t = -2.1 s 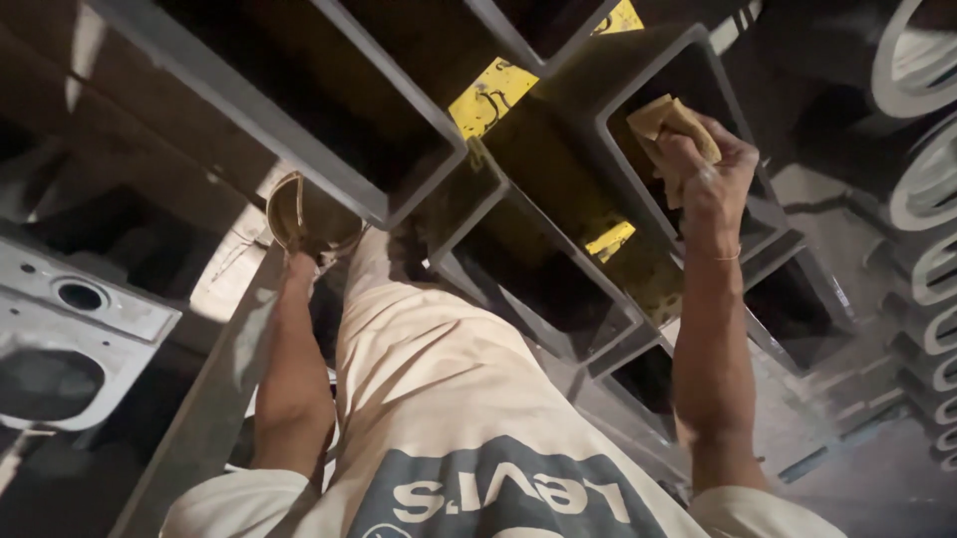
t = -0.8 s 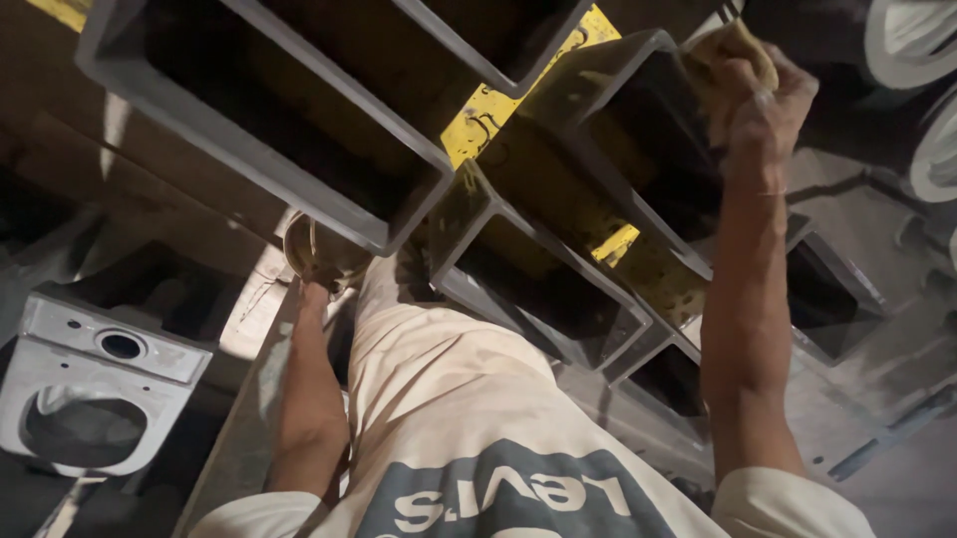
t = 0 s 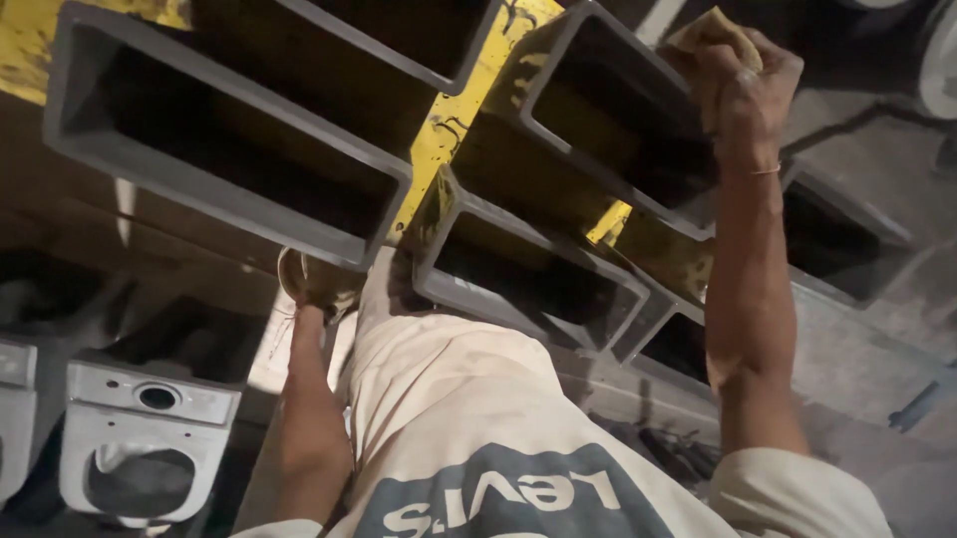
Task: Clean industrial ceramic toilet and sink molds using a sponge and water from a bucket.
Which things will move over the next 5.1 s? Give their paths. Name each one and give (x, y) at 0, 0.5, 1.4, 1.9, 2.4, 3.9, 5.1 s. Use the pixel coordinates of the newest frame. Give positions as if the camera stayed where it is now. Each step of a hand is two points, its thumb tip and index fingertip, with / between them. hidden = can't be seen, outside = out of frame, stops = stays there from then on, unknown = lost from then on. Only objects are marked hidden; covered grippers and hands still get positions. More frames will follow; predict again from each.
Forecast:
yellow sponge: (713, 40) (773, 100) (842, 177) (825, 151) (801, 114) (782, 251) (695, 236)
small round bucket with handle: (320, 279) (321, 276) (331, 282) (325, 292) (318, 300) (312, 287) (291, 278)
left hand: (331, 281)/(332, 283) (316, 287)/(323, 284) (327, 303)/(331, 305) (319, 314)/(319, 312) (313, 316)/(311, 317) (302, 304)/(302, 301) (281, 296)/(287, 296)
right hand: (711, 43)/(697, 36) (767, 102)/(760, 94) (838, 181)/(832, 167) (824, 146)/(813, 141) (795, 104)/(781, 104) (781, 249)/(777, 233) (695, 234)/(693, 216)

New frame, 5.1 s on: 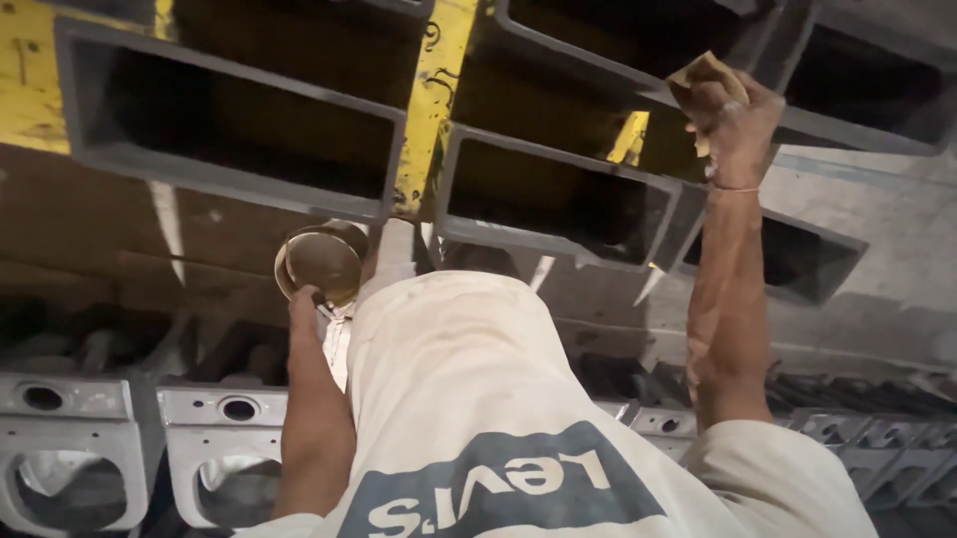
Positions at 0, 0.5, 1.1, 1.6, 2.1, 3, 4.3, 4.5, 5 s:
yellow sponge: (706, 84) (628, 50) (666, 87) (510, 201) (248, 205) (29, 176) (61, 149) (75, 151) (70, 132)
small round bucket with handle: (320, 266) (306, 268) (294, 288) (254, 294) (184, 270) (110, 266) (97, 260) stops
left hand: (314, 284)/(321, 284) (308, 287)/(310, 287) (283, 296)/(287, 294) (237, 302)/(238, 301) (175, 271)/(177, 276) (124, 279)/(127, 279) stops
right hand: (704, 80)/(699, 64) (625, 49)/(616, 36) (707, 85)/(654, 59) (544, 218)/(498, 178) (271, 218)/(265, 194) (29, 196)/(31, 165) (66, 169)/(66, 139) (79, 169)/(77, 139) (83, 152)/(69, 120)

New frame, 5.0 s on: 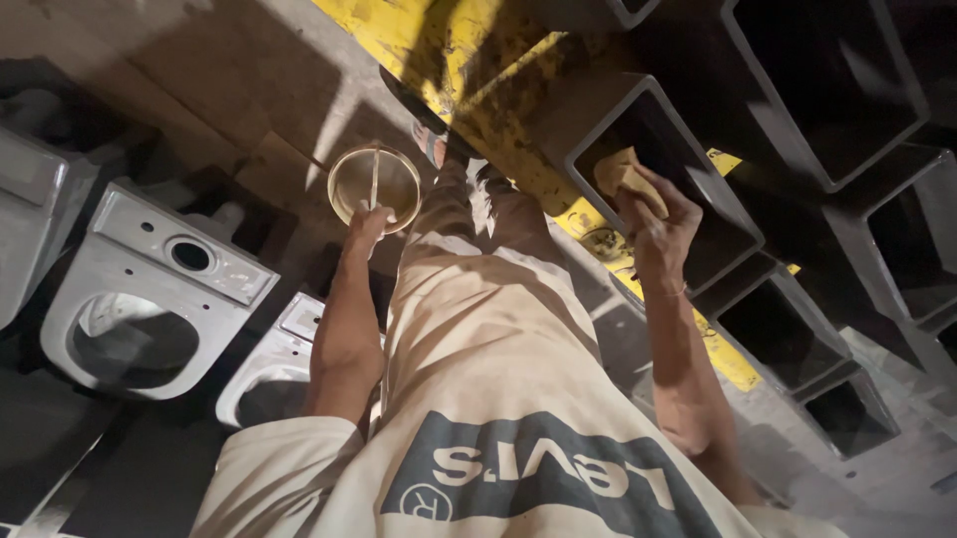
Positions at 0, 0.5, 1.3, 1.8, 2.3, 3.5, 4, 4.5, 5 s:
yellow sponge: (628, 178) (627, 171) (708, 108) (735, 149) (771, 207) (793, 281) (744, 310) (738, 329) (783, 319)
small round bucket with handle: (374, 188) (380, 184) (378, 189) (378, 184) (399, 191) (415, 198) (404, 193) (398, 182) (387, 187)
left hand: (389, 213)/(380, 210) (395, 210)/(384, 209) (394, 213)/(384, 208) (393, 206)/(387, 207) (404, 208)/(396, 205) (416, 213)/(407, 202) (401, 208)/(394, 207) (397, 202)/(390, 198) (388, 203)/(382, 201)
right hand: (629, 197)/(633, 170) (626, 186)/(633, 162) (705, 117)/(716, 87) (733, 158)/(743, 128) (764, 209)/(772, 189) (794, 280)/(802, 264) (743, 314)/(753, 297) (737, 327)/(744, 317) (783, 322)/(790, 311)

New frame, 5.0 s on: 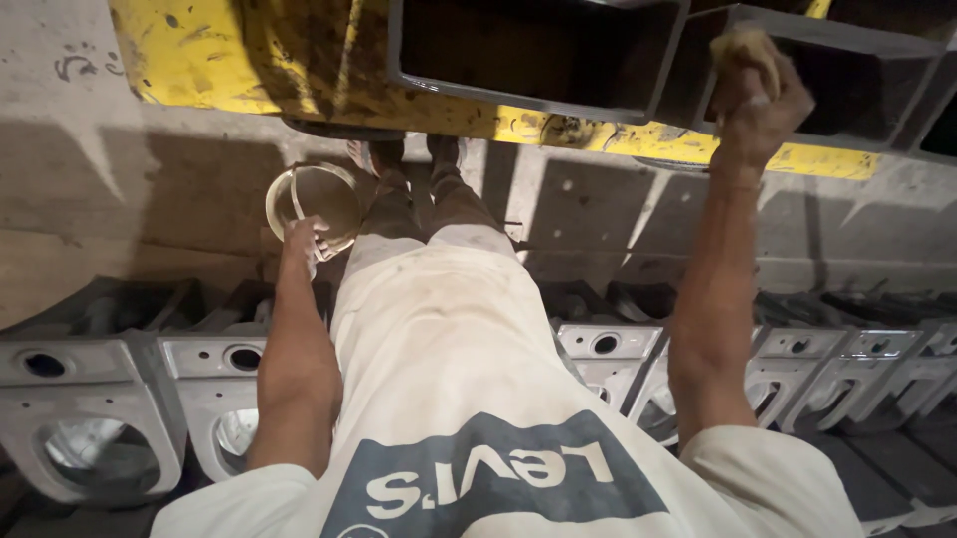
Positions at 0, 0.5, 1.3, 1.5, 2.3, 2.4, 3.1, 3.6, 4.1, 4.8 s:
yellow sponge: (743, 57) (680, 129) (575, 121) (529, 111) (357, 174) (318, 189) (302, 190) (282, 164) (294, 136) (282, 75)
small round bucket with handle: (316, 208) (312, 211) (299, 212) (297, 216) (285, 210) (279, 206) (289, 201) (285, 177) (290, 156) (281, 87)
left hand: (325, 221)/(323, 222) (321, 223)/(319, 225) (314, 224)/(309, 223) (312, 227)/(306, 225) (311, 226)/(310, 222) (308, 228)/(309, 220) (329, 226)/(328, 209) (325, 185)/(330, 188) (306, 148)/(302, 153) (271, 98)/(273, 98)
right hand: (742, 59)/(749, 41) (679, 127)/(680, 115) (573, 124)/(576, 100) (527, 114)/(531, 87) (363, 187)/(368, 149) (329, 218)/(335, 161) (325, 209)/(326, 213) (319, 155)/(318, 169) (295, 141)/(306, 152) (287, 91)/(269, 63)

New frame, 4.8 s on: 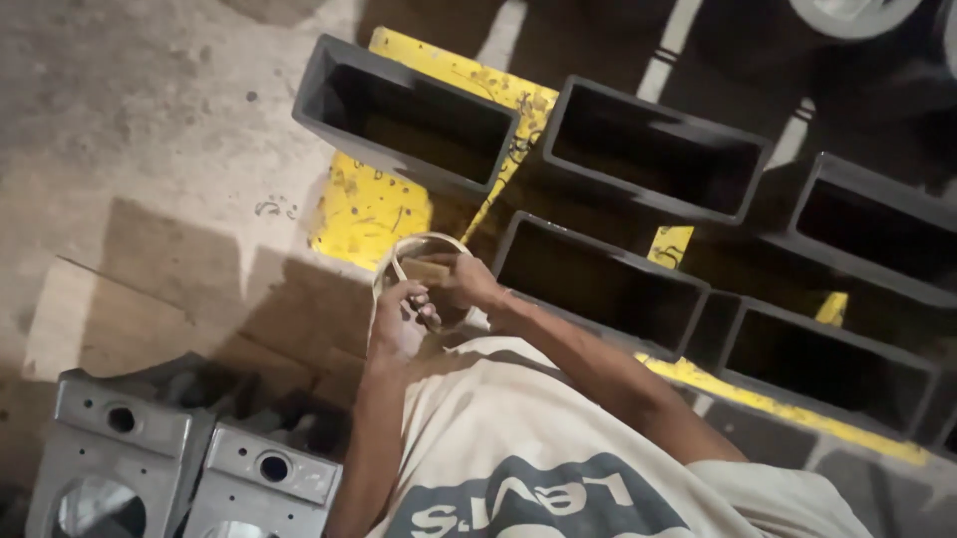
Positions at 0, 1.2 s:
yellow sponge: (428, 272) (417, 226)
small round bucket with handle: (426, 281) (402, 246)
left hand: (418, 286)/(419, 285) (386, 253)/(396, 258)
right hand: (428, 283)/(422, 263) (413, 226)/(418, 234)

